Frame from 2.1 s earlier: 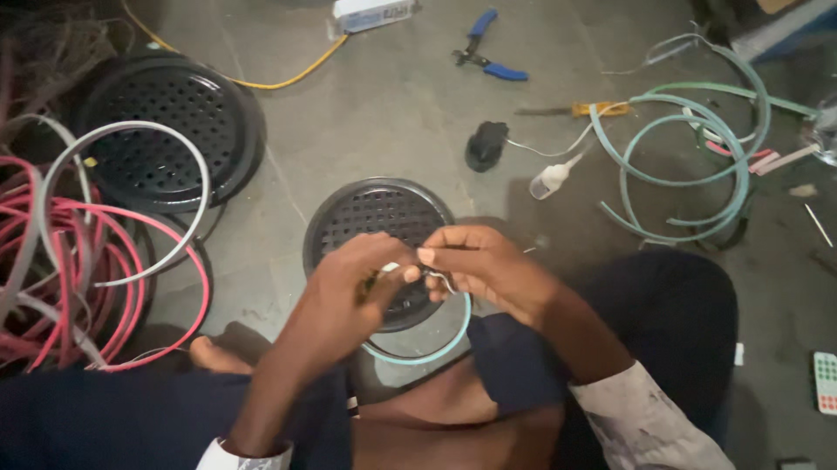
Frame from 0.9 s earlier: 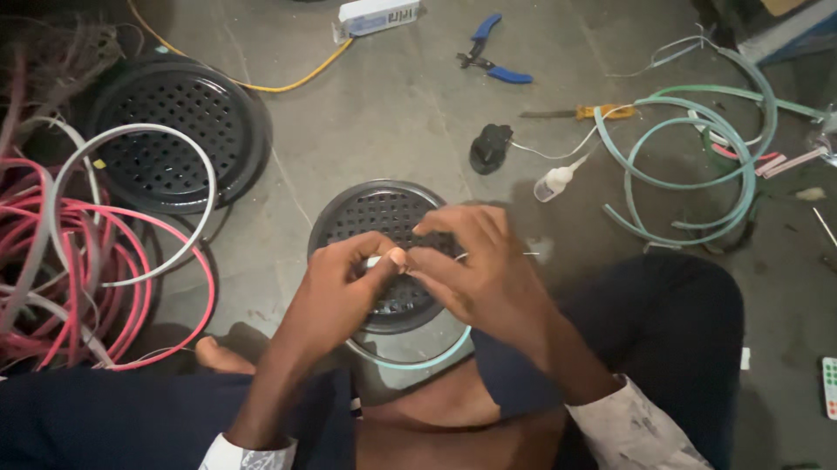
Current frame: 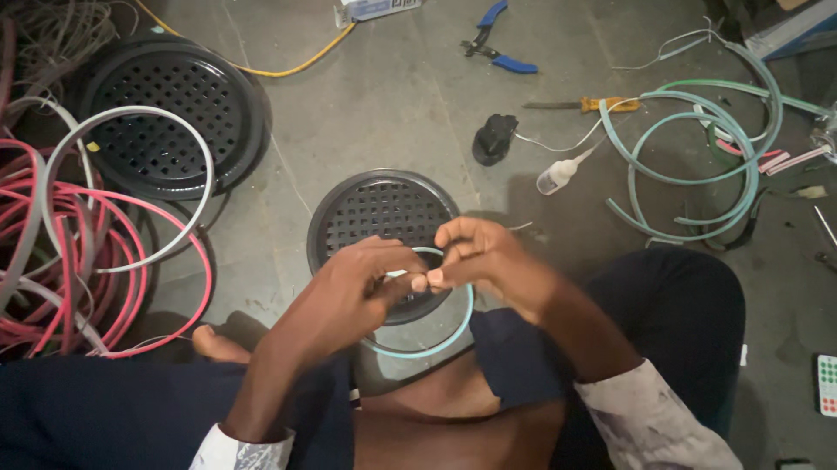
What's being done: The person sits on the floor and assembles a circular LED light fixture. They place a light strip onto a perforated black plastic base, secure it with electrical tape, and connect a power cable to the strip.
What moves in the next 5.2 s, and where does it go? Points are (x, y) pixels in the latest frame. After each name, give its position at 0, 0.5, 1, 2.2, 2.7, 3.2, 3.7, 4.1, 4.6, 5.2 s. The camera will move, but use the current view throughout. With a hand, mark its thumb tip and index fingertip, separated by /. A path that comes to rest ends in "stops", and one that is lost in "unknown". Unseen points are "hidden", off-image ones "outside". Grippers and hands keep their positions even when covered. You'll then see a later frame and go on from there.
light blue LED strip with white lead wire: (408, 355) (409, 357) (406, 350) (398, 351) (401, 338) (395, 334) (396, 335) (389, 344) stops
small white glue bottle with long nozzle: (557, 175) (557, 175) (557, 175) (557, 175) (557, 175) (558, 175) (561, 129) (425, 137) (430, 168) (447, 172)
left hand: (412, 284)/(417, 278) (405, 256)/(401, 256) (410, 257)/(411, 259) (348, 208)/(350, 193) (346, 178)/(345, 162) (345, 191)/(361, 174) (342, 185)/(355, 174) (342, 190)/(354, 175) (337, 192)/(345, 183) (344, 179)/(353, 174)
right hand: (439, 274)/(435, 250) (433, 259)/(438, 241) (427, 258)/(426, 262) (511, 250)/(526, 230) (480, 246)/(506, 243) (555, 193)/(595, 165) (568, 132)/(575, 123) (441, 164)/(445, 132) (452, 191)/(456, 165) (476, 191)/(471, 165)

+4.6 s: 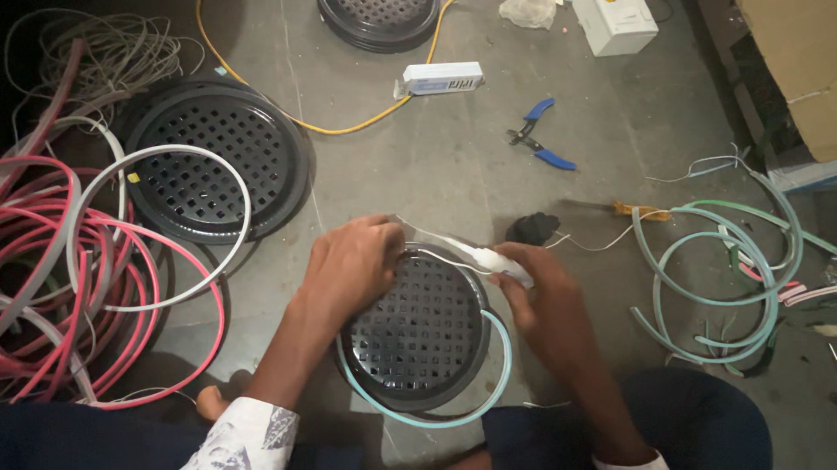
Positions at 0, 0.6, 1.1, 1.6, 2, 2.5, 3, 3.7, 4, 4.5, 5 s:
right hand: (498, 276)/(504, 251) (519, 277)/(516, 251) (524, 280)/(518, 254) (527, 276)/(517, 251) (527, 273)/(518, 247) stops

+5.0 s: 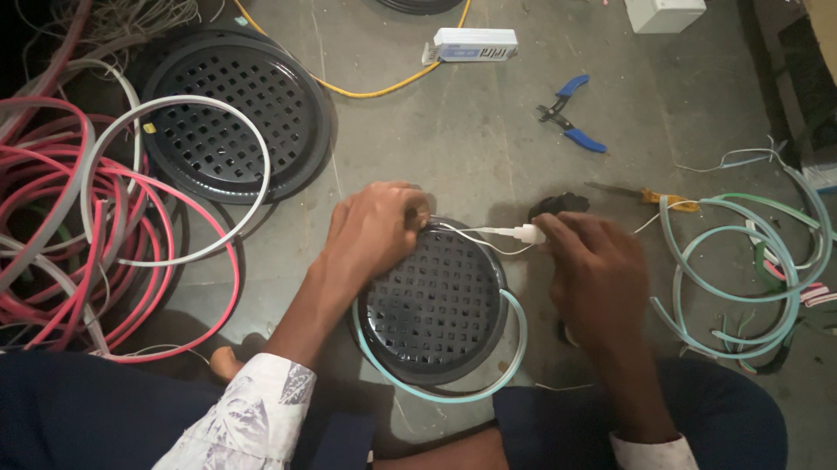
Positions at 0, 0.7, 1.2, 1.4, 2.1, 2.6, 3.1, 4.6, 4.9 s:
light blue LED strip with white lead wire: (435, 398) (436, 399) (436, 399) (436, 402) (427, 391) (426, 391) (422, 385) (412, 369) (416, 367)
small white glue bottle with long nozzle: (530, 234) (529, 233) (532, 237) (554, 237) (621, 241) (615, 244) stops
right hand: (553, 244)/(545, 219) (558, 247)/(542, 217) (561, 252)/(548, 223) (568, 250)/(566, 223) (614, 236)/(641, 227) (595, 264)/(626, 264) (510, 304)/(521, 294) (498, 276)/(506, 267) (496, 275)/(506, 259)

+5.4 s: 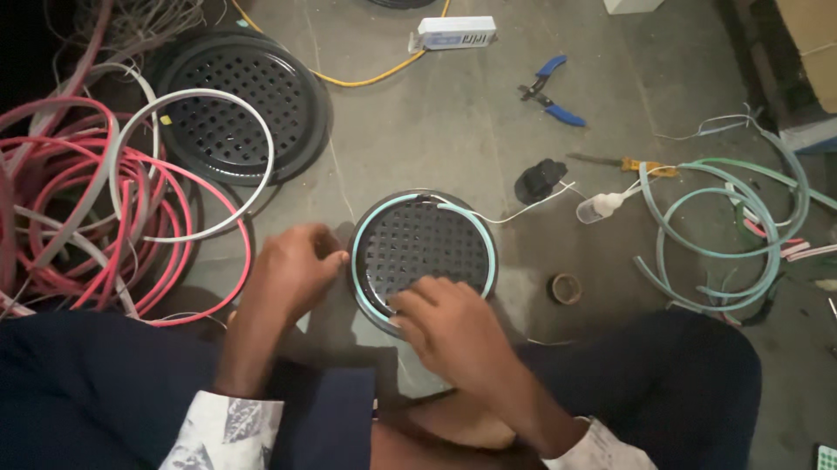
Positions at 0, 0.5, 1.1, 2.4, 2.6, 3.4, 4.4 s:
light blue LED strip with white lead wire: (386, 319) (355, 302) (399, 331) (406, 333) stops
small white glue bottle with long nozzle: (600, 208) (600, 208) (600, 208) (600, 208) (600, 208) (626, 185) (471, 194)
left hand: (342, 255)/(332, 249) (343, 259)/(331, 254) (356, 221)/(350, 206) (378, 200)/(372, 194) (378, 202)/(369, 197) (357, 217)/(369, 199) (351, 213)/(363, 202)
right hand: (398, 322)/(399, 308) (394, 343)/(359, 315) (396, 288)/(392, 266) (581, 237)/(598, 253) (554, 240)/(573, 249) (614, 178)/(625, 180) (496, 203)/(475, 178)

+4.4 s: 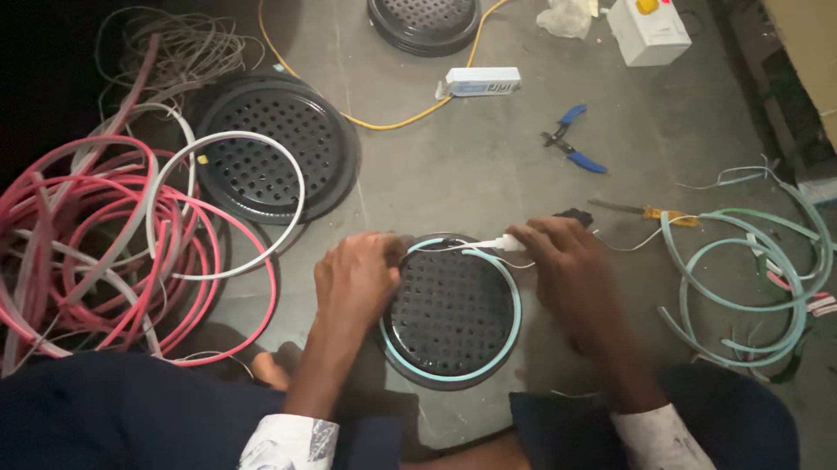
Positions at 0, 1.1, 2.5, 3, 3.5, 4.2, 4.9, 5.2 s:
light blue LED strip with white lead wire: (447, 379) (448, 381) (420, 368) (399, 318) (389, 320) (389, 326) (388, 325) (389, 269)
round black perforated plastic base: (450, 311) (450, 311) (458, 312) (466, 298) (452, 298) stops
small white glue bottle with long nozzle: (510, 243) (499, 237) (529, 296) (546, 315) (551, 251) (546, 242) (560, 249) (542, 256)
left hand: (391, 257)/(402, 247) (389, 261)/(401, 254) (428, 314)/(381, 286) (439, 230)/(441, 211) (433, 229)/(440, 221) (429, 232)/(436, 223) (430, 233)/(433, 219) (422, 280)/(372, 262)
right hand: (536, 253)/(516, 228) (529, 248)/(506, 223) (530, 308)/(538, 285) (541, 331)/(536, 308) (556, 261)/(560, 239) (566, 262)/(558, 229) (576, 269)/(571, 238) (542, 259)/(541, 246)

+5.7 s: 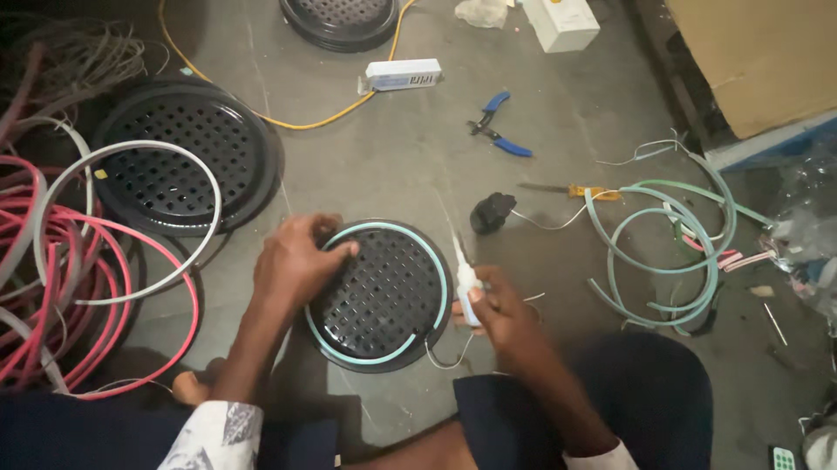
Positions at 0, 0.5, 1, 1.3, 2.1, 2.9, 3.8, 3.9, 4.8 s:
light blue LED strip with white lead wire: (332, 240) (363, 230) (378, 231) (378, 232) (376, 234) (339, 239) (376, 232) stops
small white glue bottle with long nozzle: (468, 290) (485, 263) (479, 256) (477, 255) (473, 250) (460, 248) (479, 262) (480, 261) (465, 253)
left hand: (355, 246)/(333, 223) (350, 233)/(365, 219) (348, 244)/(374, 223) (349, 245)/(372, 225) (348, 246)/(372, 225) (336, 276)/(297, 260) (346, 237)/(353, 225) stops
right hand: (473, 293)/(470, 279) (486, 270)/(488, 251) (490, 268)/(485, 245) (489, 272)/(485, 245) (495, 263)/(482, 236) (462, 254)/(463, 240) (478, 271)/(484, 250) (478, 269)/(481, 248) (480, 271)/(474, 242)

